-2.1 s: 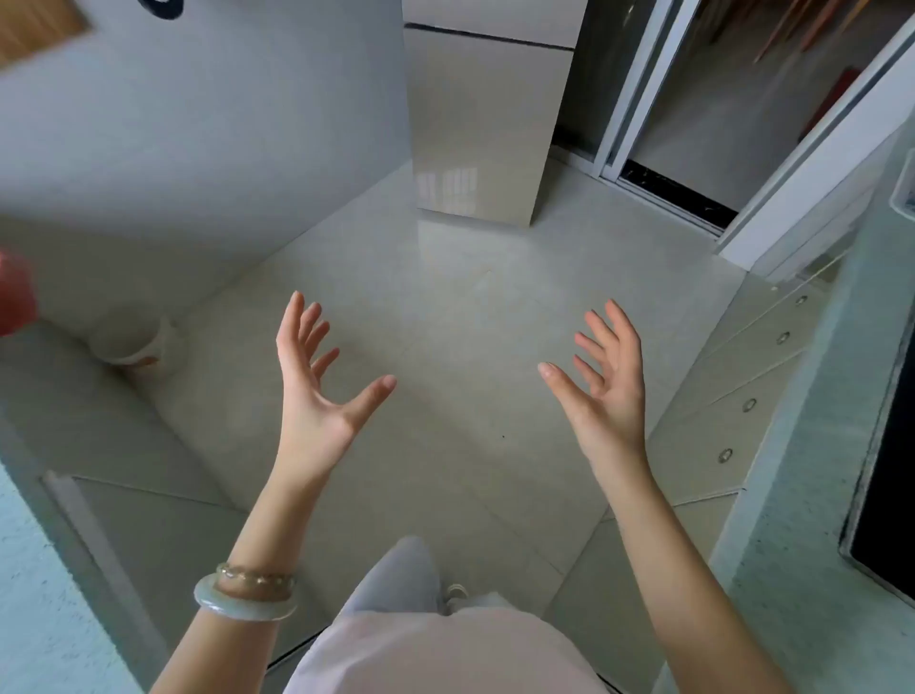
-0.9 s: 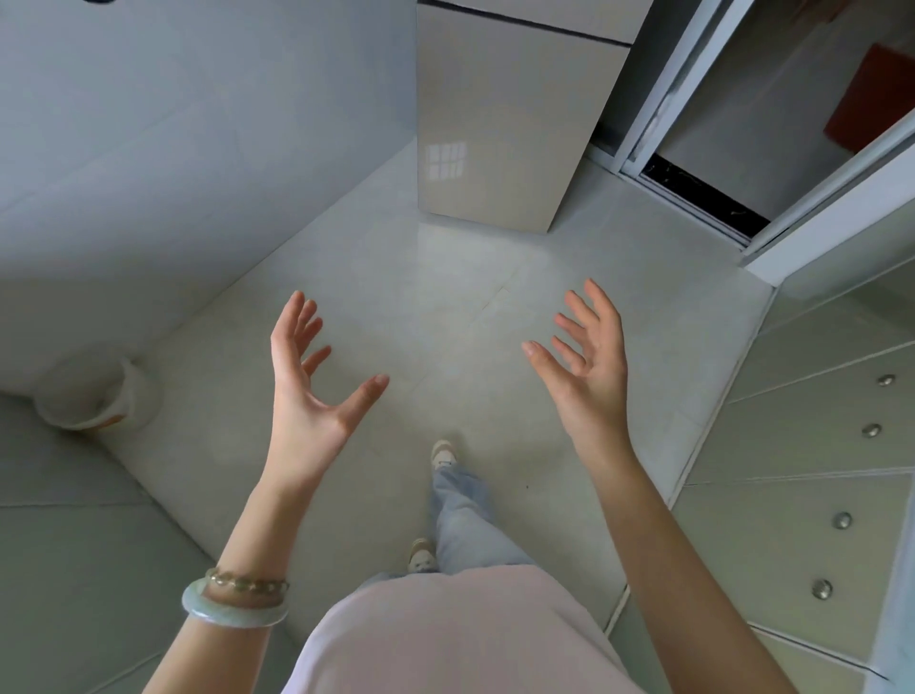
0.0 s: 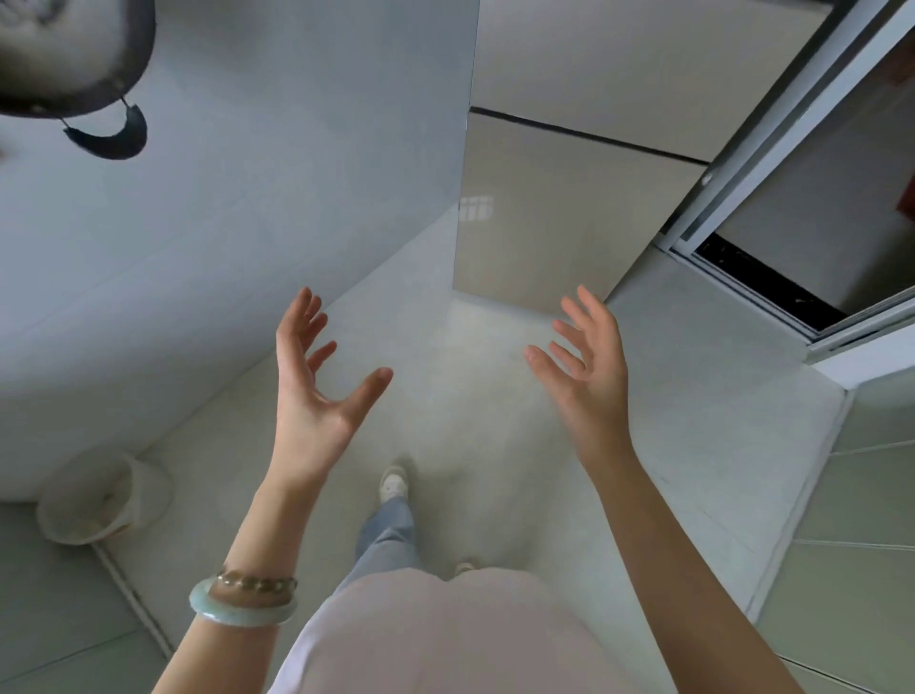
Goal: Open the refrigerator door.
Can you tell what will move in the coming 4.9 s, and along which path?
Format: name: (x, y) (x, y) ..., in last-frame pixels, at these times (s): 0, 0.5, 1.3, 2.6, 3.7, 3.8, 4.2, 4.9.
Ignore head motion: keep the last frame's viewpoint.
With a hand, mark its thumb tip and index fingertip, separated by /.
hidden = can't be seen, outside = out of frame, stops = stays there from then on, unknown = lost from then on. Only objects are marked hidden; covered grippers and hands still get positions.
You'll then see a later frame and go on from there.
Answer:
left hand: (386, 369)/(310, 291) (336, 239)/(291, 164) (388, 81)/(351, 21) outside outside outside outside outside
right hand: (527, 349)/(573, 292) (461, 232)/(511, 186) (491, 82)/(530, 50) (484, 9)/outside outside outside outside outside

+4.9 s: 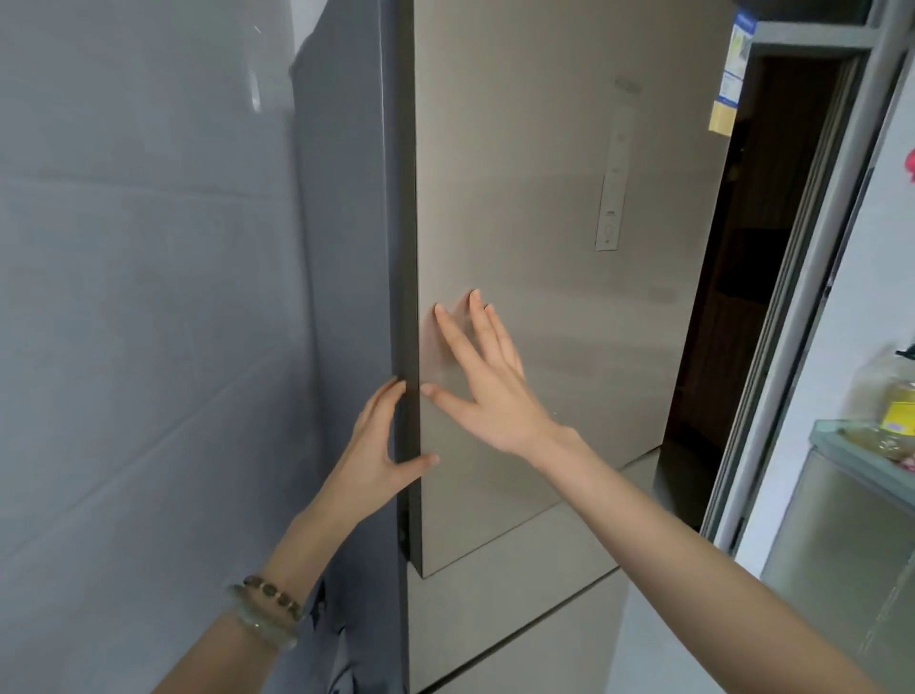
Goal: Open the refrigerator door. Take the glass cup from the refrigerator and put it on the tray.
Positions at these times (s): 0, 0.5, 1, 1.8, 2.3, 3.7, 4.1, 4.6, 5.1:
beige upper refrigerator door: (558, 272) (636, 317) (819, 356) outside outside outside outside (899, 307) (889, 300)
left hand: (436, 455)/(402, 380) (608, 577)/(558, 451) outside/(824, 541) outside/(868, 535) (895, 598)/(857, 492) outside/(912, 459) outside/(910, 452) outside/(907, 441) outside/(905, 436)
right hand: (423, 383)/(438, 303) (585, 469)/(637, 349) outside outside outside outside outside outside outside

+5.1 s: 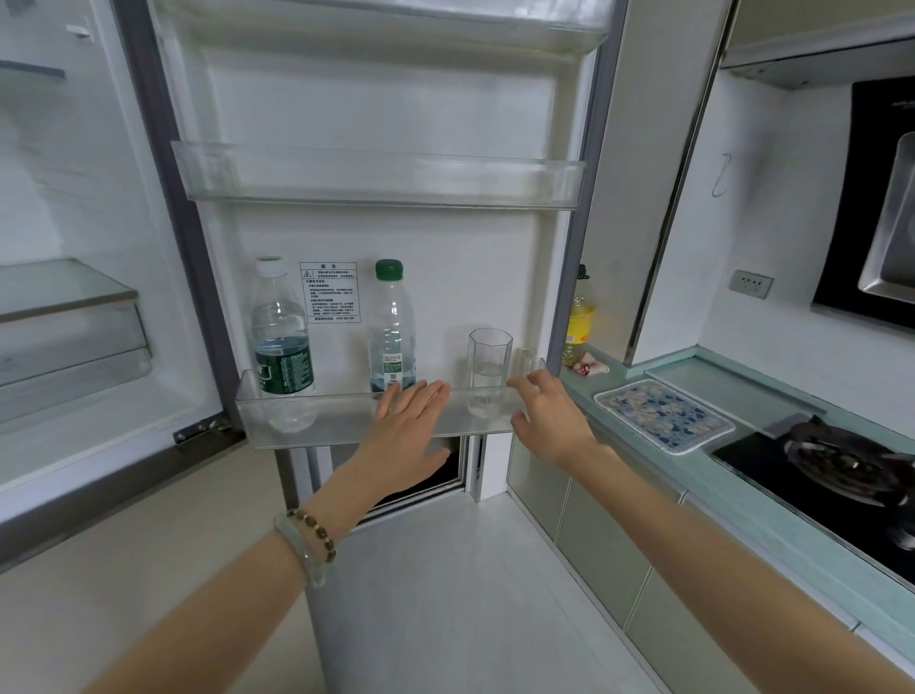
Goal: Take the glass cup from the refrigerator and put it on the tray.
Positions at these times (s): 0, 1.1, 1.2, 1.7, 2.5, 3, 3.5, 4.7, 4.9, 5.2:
clear glass cup: (488, 372) (488, 370) (486, 371) (476, 312) (606, 448) (745, 481) (805, 409) (700, 331) (685, 334) (666, 344)
left hand: (451, 440)/(446, 377) (460, 427)/(456, 373) (460, 428)/(455, 374) (454, 381)/(448, 362) (527, 431)/(574, 490) (637, 459)/(692, 532) (704, 408)/(744, 459) (652, 346)/(670, 371) (639, 347)/(654, 372) (625, 357)/(638, 381)
right hand: (524, 410)/(511, 378) (467, 365)/(499, 347) (466, 365)/(498, 348) (457, 310)/(487, 281) (589, 445)/(620, 399) (719, 485)/(757, 445) (775, 419)/(794, 391) (686, 342)/(696, 328) (672, 346)/(681, 332) (656, 357)/(662, 346)

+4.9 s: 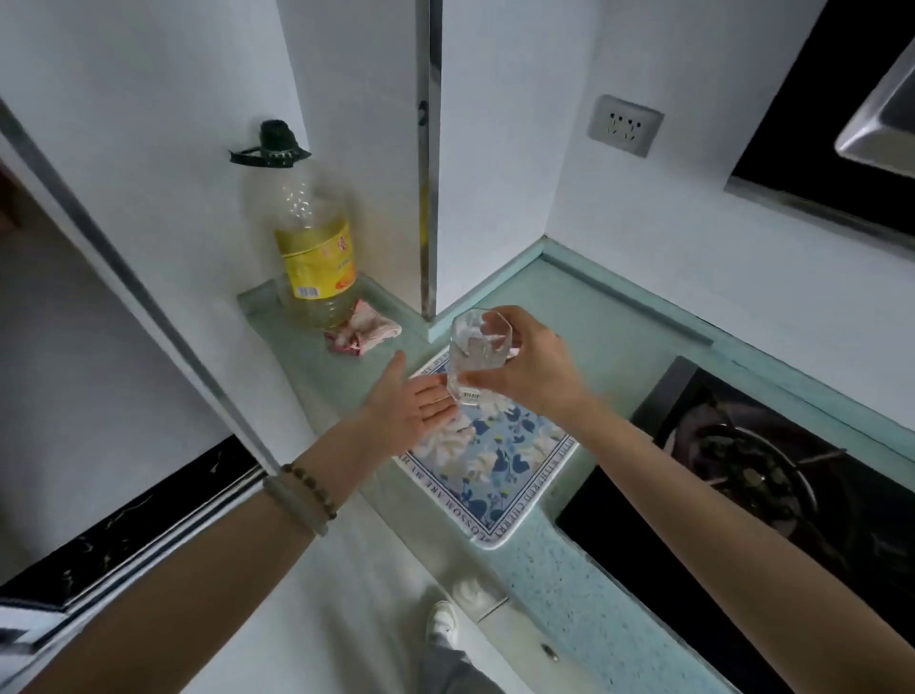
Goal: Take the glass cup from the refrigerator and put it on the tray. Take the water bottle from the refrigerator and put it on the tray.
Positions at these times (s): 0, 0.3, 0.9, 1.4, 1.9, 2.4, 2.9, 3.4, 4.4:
clear glass cup: (478, 358) (455, 354) (450, 377) stops
left hand: (405, 349)/(447, 385) (397, 344)/(432, 379) (406, 340)/(426, 389) (413, 340)/(435, 381) (375, 240)/(410, 257) (494, 223)/(464, 133) (561, 267)/(592, 159) (736, 476)/(874, 341) unknown
right hand: (455, 380)/(479, 320) (440, 369)/(456, 326) (437, 380)/(453, 345) (436, 385)/(454, 348) (449, 286)/(497, 238) (577, 245)/(680, 172) (648, 308)/(796, 261) (864, 650)/outside unknown

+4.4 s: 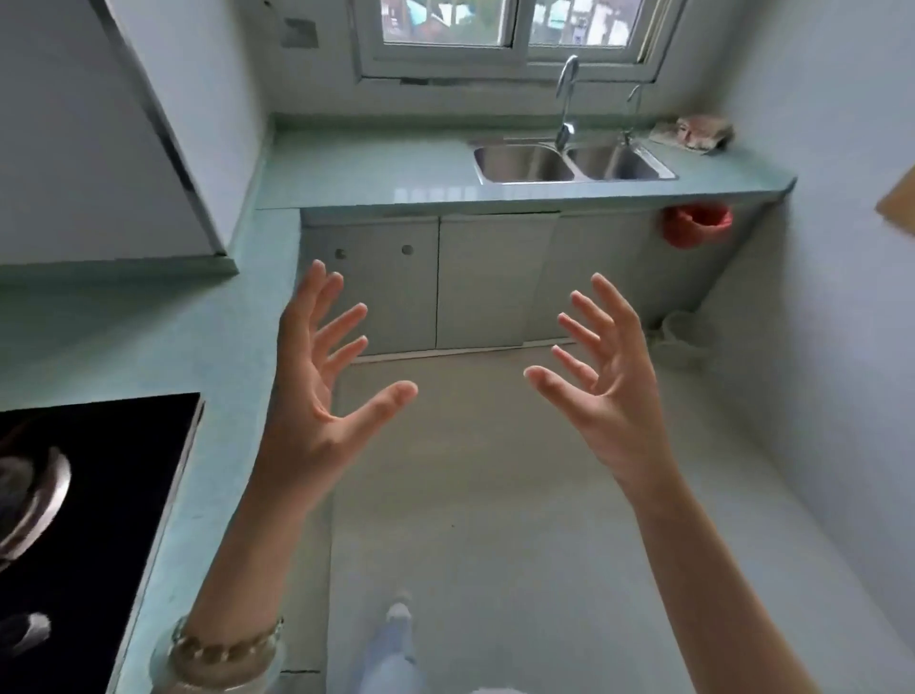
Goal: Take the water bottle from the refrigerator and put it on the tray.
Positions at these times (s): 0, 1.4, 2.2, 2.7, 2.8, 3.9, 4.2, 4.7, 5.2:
left hand: (410, 390)/(326, 269) outside outside outside outside unknown
right hand: (525, 373)/(584, 281) outside outside unknown

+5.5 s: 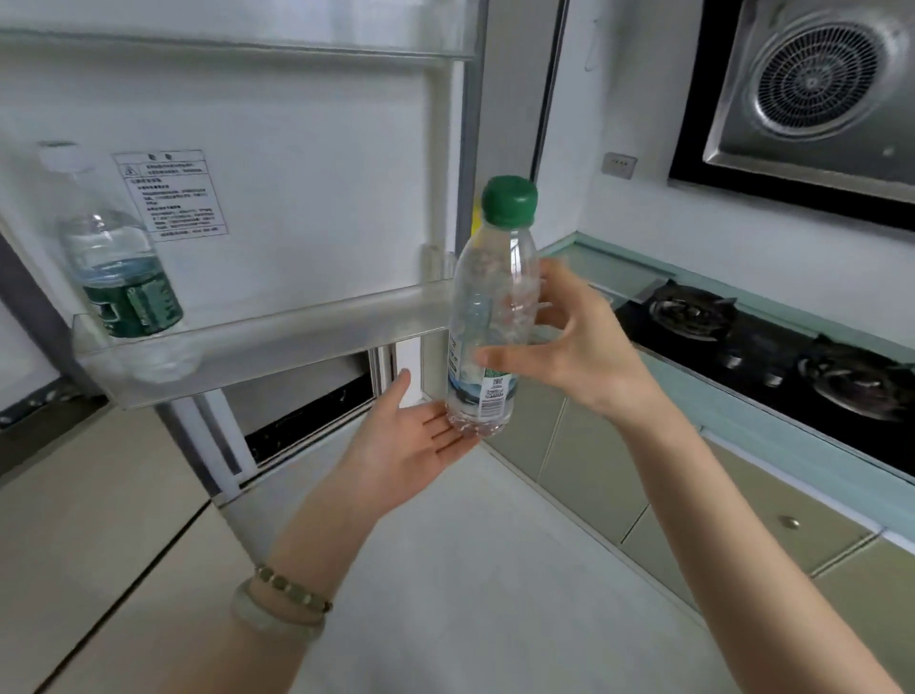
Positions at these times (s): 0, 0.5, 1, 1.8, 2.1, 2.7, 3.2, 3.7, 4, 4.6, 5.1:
water bottle with green cap: (492, 312) (570, 360) (638, 290) (657, 237) (630, 215) (599, 223) (589, 253) (583, 260) (584, 260) (599, 239) (599, 239)
left hand: (416, 368)/(473, 402) (492, 400)/(533, 438) (560, 336)/(591, 367) (599, 282)/(621, 306) (583, 257)/(602, 276) unknown
right hand: (473, 354)/(497, 272) (550, 389)/(581, 325) (618, 312)/(643, 273) (642, 258)/(659, 234) (617, 235)/(634, 214) (591, 242)/(604, 225) (581, 270)/(591, 254) (575, 277)/(585, 261) (575, 277)/(585, 263) (624, 223)/(644, 206) (675, 209)/(725, 187)

